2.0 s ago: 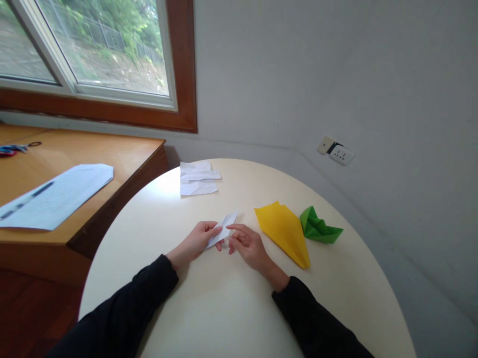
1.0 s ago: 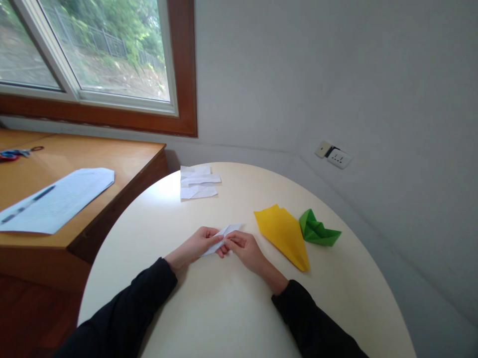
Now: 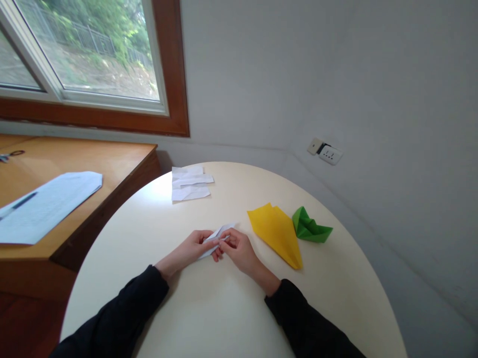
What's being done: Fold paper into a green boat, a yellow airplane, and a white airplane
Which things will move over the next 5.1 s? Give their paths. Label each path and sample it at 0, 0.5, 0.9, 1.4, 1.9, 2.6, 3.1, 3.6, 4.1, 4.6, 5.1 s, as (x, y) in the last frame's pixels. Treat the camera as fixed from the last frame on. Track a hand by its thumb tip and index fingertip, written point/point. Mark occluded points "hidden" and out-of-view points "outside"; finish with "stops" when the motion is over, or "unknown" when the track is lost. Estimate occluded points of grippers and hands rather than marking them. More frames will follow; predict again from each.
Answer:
white folded paper: (217, 239) (218, 237) (219, 235) (214, 227) (220, 226) (222, 229) (222, 228) (221, 229) (220, 229) (216, 232) (216, 233)
left hand: (222, 240)/(223, 250) (224, 246)/(225, 251) (225, 242)/(223, 247) (220, 233)/(223, 229) (225, 233)/(225, 234) (218, 228)/(218, 226) (217, 231)/(215, 228) (217, 233)/(214, 234) (218, 234)/(217, 238) (223, 236)/(224, 237) (222, 236)/(225, 242)
right hand: (216, 242)/(221, 242) (220, 239)/(222, 238) (225, 235)/(227, 232) (219, 236)/(220, 235) (221, 237)/(219, 242) (224, 237)/(224, 243) (224, 237)/(222, 243) (224, 236)/(222, 243) (224, 236)/(219, 240) (227, 233)/(219, 228) (226, 237)/(218, 231)

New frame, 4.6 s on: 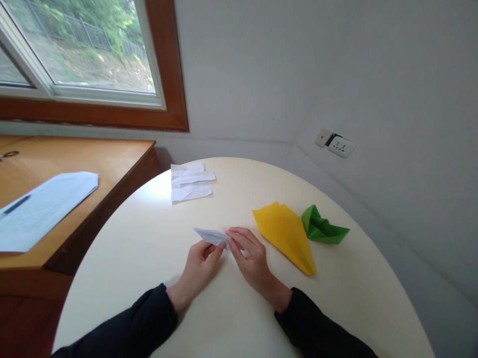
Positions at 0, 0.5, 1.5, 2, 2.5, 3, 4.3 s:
left hand: (227, 243)/(228, 243) (226, 242)/(229, 249) (225, 243)/(227, 250) (225, 246)/(227, 254) (222, 246)/(229, 252) stops
right hand: (232, 240)/(223, 234) (230, 244)/(221, 238) (228, 247)/(221, 244) (229, 246)/(223, 246) (231, 245)/(225, 244) (229, 247)/(231, 240) (229, 249)/(223, 250)

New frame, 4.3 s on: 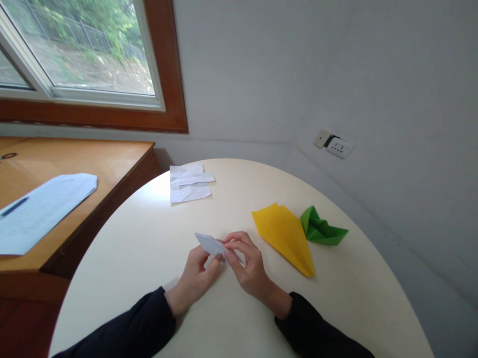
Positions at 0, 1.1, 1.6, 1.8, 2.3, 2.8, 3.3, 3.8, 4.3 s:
left hand: (221, 253)/(228, 250) (222, 242)/(221, 246) (225, 242)/(219, 251) (225, 241)/(221, 244) (223, 241)/(216, 231) (223, 241)/(218, 233) (223, 241)/(224, 241) (221, 246)/(225, 247) (220, 247)/(224, 248)
right hand: (228, 251)/(222, 251) (226, 242)/(229, 242) (226, 242)/(231, 238) (226, 241)/(232, 238) (226, 241)/(227, 234) (226, 241)/(228, 238) (227, 242)/(226, 239) (231, 245)/(227, 245) (230, 247)/(225, 246)

